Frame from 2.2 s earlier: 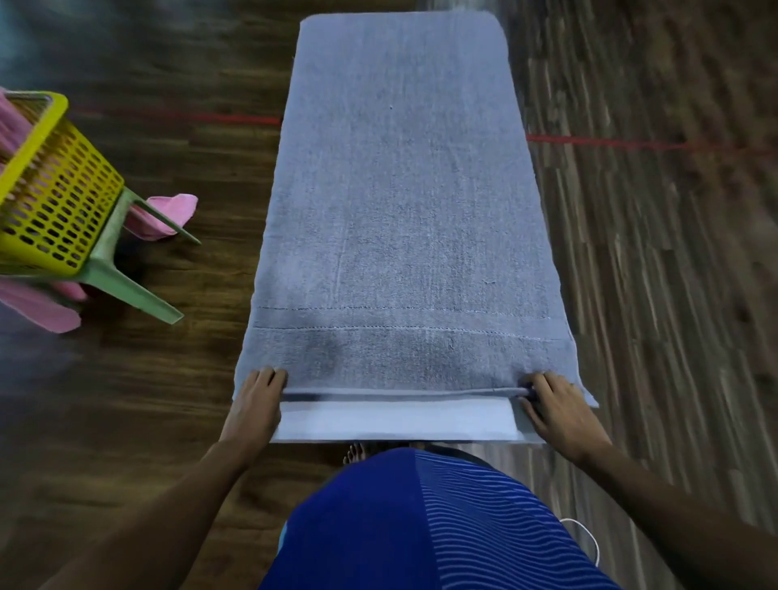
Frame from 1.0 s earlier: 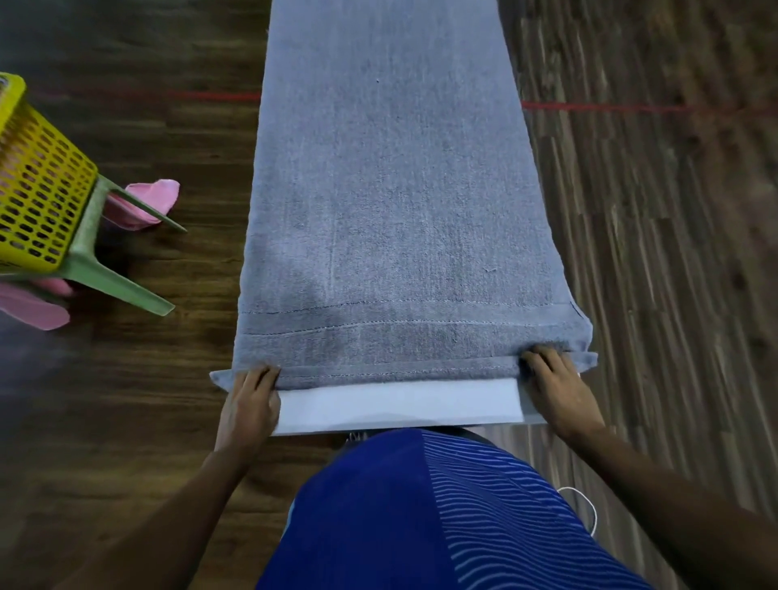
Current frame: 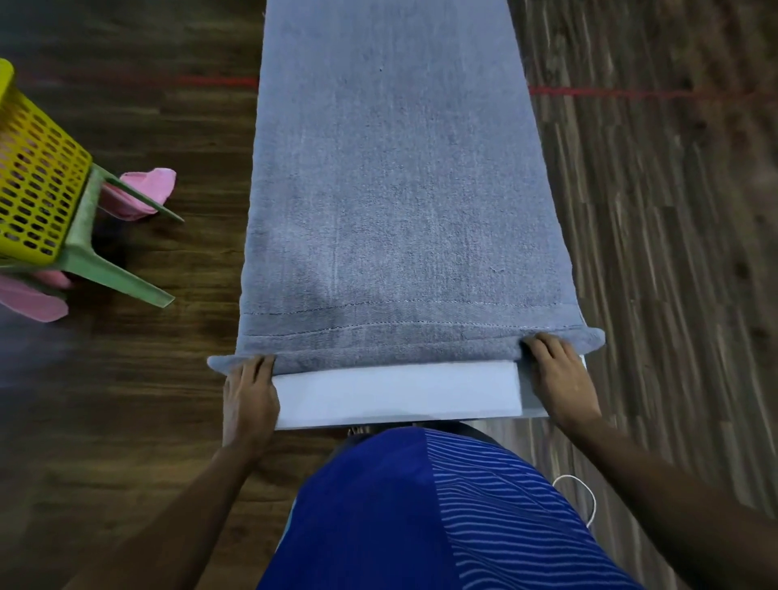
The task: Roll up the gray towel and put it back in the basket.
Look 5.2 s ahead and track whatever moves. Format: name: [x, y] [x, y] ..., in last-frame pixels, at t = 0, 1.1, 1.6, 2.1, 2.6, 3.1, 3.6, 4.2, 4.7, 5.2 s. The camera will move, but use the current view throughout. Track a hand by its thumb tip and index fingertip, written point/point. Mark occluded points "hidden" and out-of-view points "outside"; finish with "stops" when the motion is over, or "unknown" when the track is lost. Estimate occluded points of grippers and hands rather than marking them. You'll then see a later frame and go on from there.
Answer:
gray towel: [399, 185] [400, 180] [399, 171] [399, 166] [399, 165] stops
left hand: [264, 389]/[267, 363] [283, 367]/[289, 348] [275, 333]/[277, 317] [281, 337]/[290, 322] [276, 323]/[279, 316] [290, 339]/[296, 334] [289, 316]/[292, 309] [294, 323]/[300, 330] [299, 345]/[305, 315] [296, 327]/[297, 337]
right hand: [538, 368]/[530, 346] [523, 352]/[518, 334] [534, 324]/[535, 310] [525, 336]/[515, 319] [529, 326]/[529, 311] [511, 347]/[502, 331] [521, 315]/[520, 304] [513, 329]/[508, 322] [507, 336]/[504, 320] [501, 321]/[493, 312]

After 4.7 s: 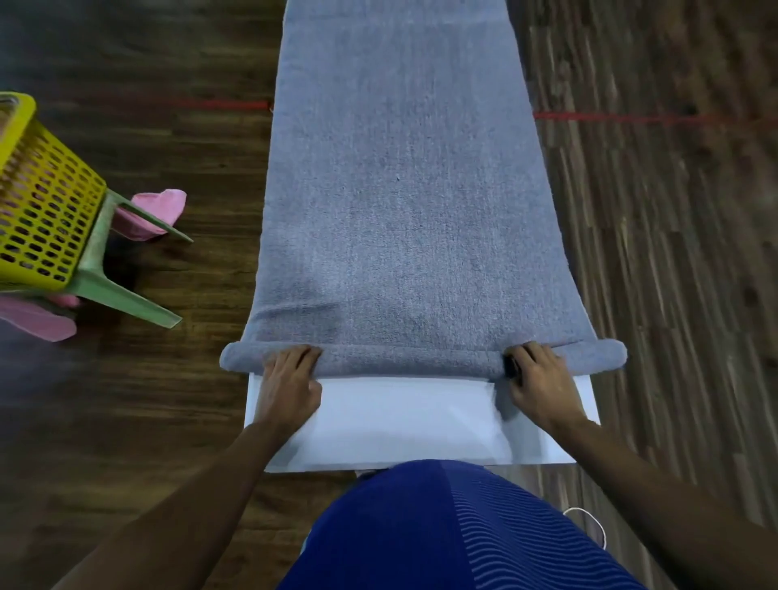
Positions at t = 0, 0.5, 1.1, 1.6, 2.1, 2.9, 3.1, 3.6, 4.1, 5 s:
gray towel: [408, 201] [410, 206] [408, 206] [409, 213] [410, 218] [407, 219] [408, 218] [411, 226] [409, 217] [408, 224]
left hand: [307, 387]/[314, 357] [305, 371]/[306, 380] [315, 386]/[317, 355] [315, 382]/[316, 385] [316, 383]/[319, 364] [305, 371]/[308, 357] [308, 402]/[313, 365] [310, 363]/[313, 361] [303, 364]/[310, 349] [307, 349]/[308, 350]
right hand: [517, 382]/[513, 365] [511, 366]/[502, 356] [511, 374]/[501, 348] [513, 377]/[504, 361] [496, 378]/[490, 362] [509, 367]/[511, 359] [506, 398]/[503, 370] [508, 357]/[510, 348] [506, 363]/[501, 346] [498, 345]/[495, 332]

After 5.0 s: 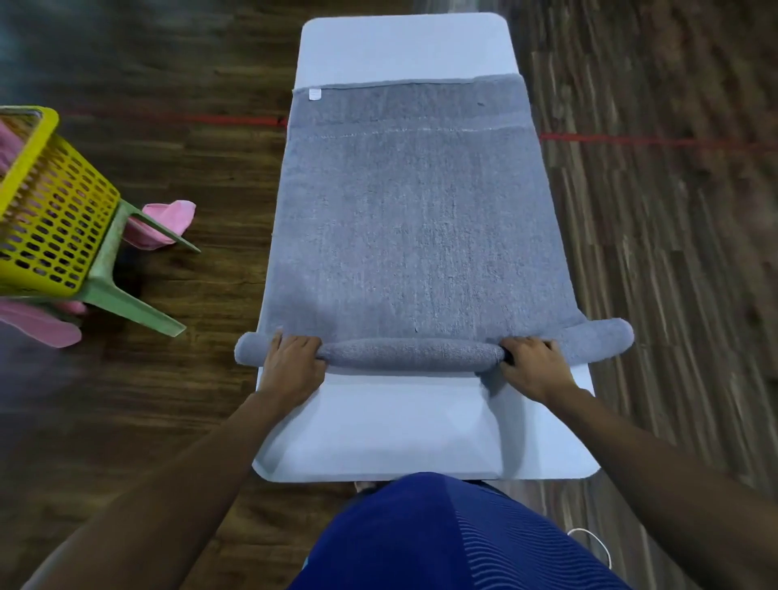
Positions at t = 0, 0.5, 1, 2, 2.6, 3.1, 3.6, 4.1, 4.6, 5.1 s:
gray towel: [417, 238] [418, 247] [416, 252] [421, 263] [421, 272] [422, 283] [420, 294] [422, 291] [425, 305] [422, 326]
left hand: [315, 359]/[316, 360] [310, 390]/[315, 354] [304, 381]/[301, 378] [323, 367]/[320, 364] [314, 383]/[317, 351] [318, 355]/[319, 340] [329, 353]/[319, 354] [324, 373]/[324, 346] [336, 360]/[326, 340] [324, 343]/[319, 345]
right hand: [504, 359]/[500, 346] [508, 377]/[509, 353] [502, 375]/[490, 353] [498, 359]/[495, 345] [502, 370]/[496, 340] [501, 349]/[500, 338] [487, 348]/[491, 341] [489, 360]/[486, 330] [484, 351]/[496, 335] [499, 343]/[504, 328]

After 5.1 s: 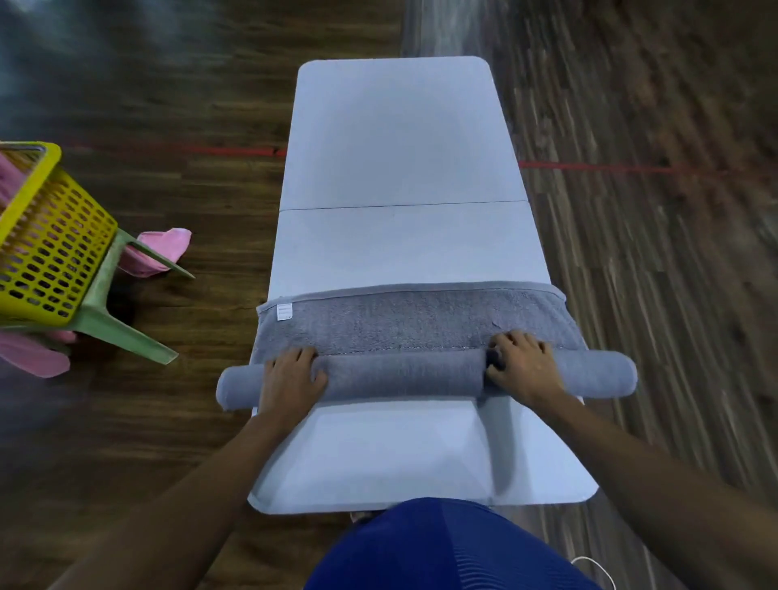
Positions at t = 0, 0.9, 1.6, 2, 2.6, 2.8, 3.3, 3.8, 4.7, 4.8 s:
gray towel: [416, 350] [419, 359] [415, 353] [410, 329] [416, 346] [402, 370] [395, 399] [199, 415] outside outside
left hand: [320, 369]/[314, 370] [335, 380]/[325, 355] [337, 378]/[324, 337] [369, 353]/[343, 360] [402, 396]/[407, 395] [342, 406]/[348, 394] [325, 451]/[302, 414] [143, 493]/[125, 470] outside outside
right hand: [492, 366]/[496, 351] [481, 375]/[491, 347] [479, 371]/[482, 332] [452, 343]/[472, 351] [393, 349]/[461, 338] [382, 389]/[449, 336] [397, 414]/[407, 347] [205, 428]/[209, 352] outside outside

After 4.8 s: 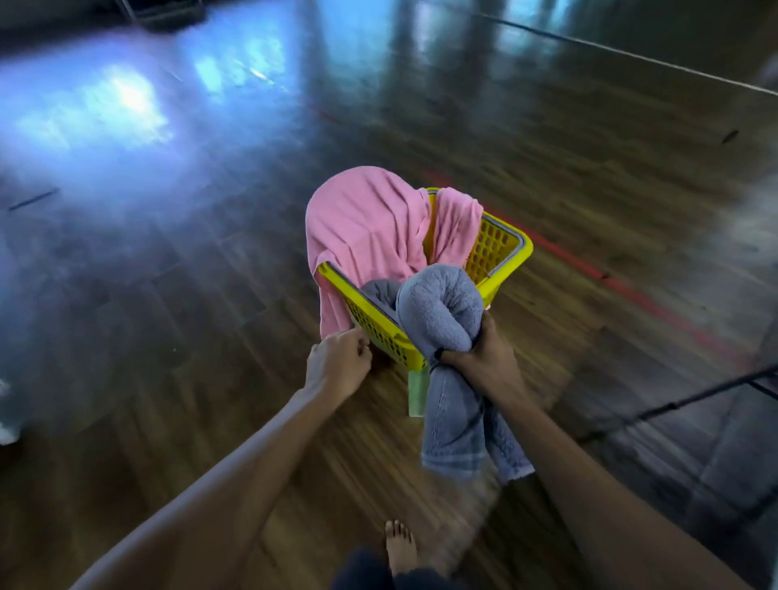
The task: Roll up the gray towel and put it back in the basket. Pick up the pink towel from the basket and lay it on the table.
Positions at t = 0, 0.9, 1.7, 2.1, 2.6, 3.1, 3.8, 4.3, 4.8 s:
gray towel: [447, 341] [386, 254] [381, 232] [360, 229] stops
pink towel: [362, 228] [362, 228] [368, 222] [369, 223] [365, 219] [364, 217] [362, 206] stops
left hand: [364, 345]/[368, 346] [357, 272]/[360, 273] [324, 262]/[331, 258] [309, 260]/[318, 256] [312, 245]/[312, 244] [312, 228]/[309, 227] [311, 204]/[314, 202] [311, 186]/[310, 190] [301, 208]/[310, 203]
right hand: [438, 354]/[466, 314] [392, 293]/[405, 265] [374, 274]/[386, 277] [325, 266]/[333, 259] [322, 257]/[327, 252] [328, 252]/[330, 251] [321, 205]/[322, 206] [311, 212]/[317, 215] [315, 212]/[319, 215]

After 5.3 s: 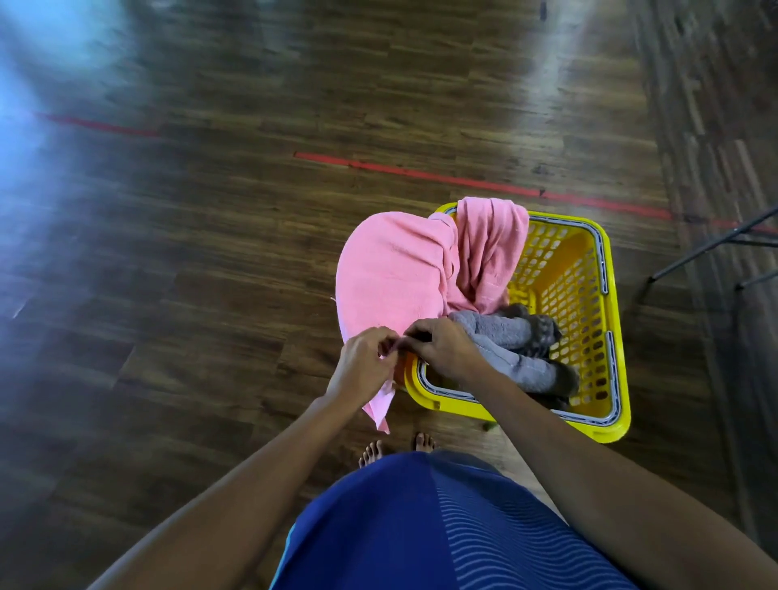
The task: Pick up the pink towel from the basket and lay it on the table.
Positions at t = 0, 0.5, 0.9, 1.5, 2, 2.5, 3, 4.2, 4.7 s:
pink towel: [393, 277] [394, 278] [394, 283] [398, 274] [395, 273] [402, 282] [404, 269] [366, 282] [370, 279]
left hand: [397, 346]/[398, 336] [380, 329]/[380, 327] [329, 340]/[333, 334] [380, 299]/[385, 296] [405, 316]/[406, 285] [350, 286]/[356, 282] [405, 287]/[409, 288] [300, 241]/[317, 228] [353, 253]/[360, 254]
right hand: [400, 340]/[404, 344] [401, 348]/[405, 351] [404, 339]/[408, 342] [403, 326]/[416, 336] [420, 306]/[416, 311] [458, 318]/[463, 327] [438, 307]/[447, 311] [403, 266]/[412, 285] [379, 261]/[402, 279]

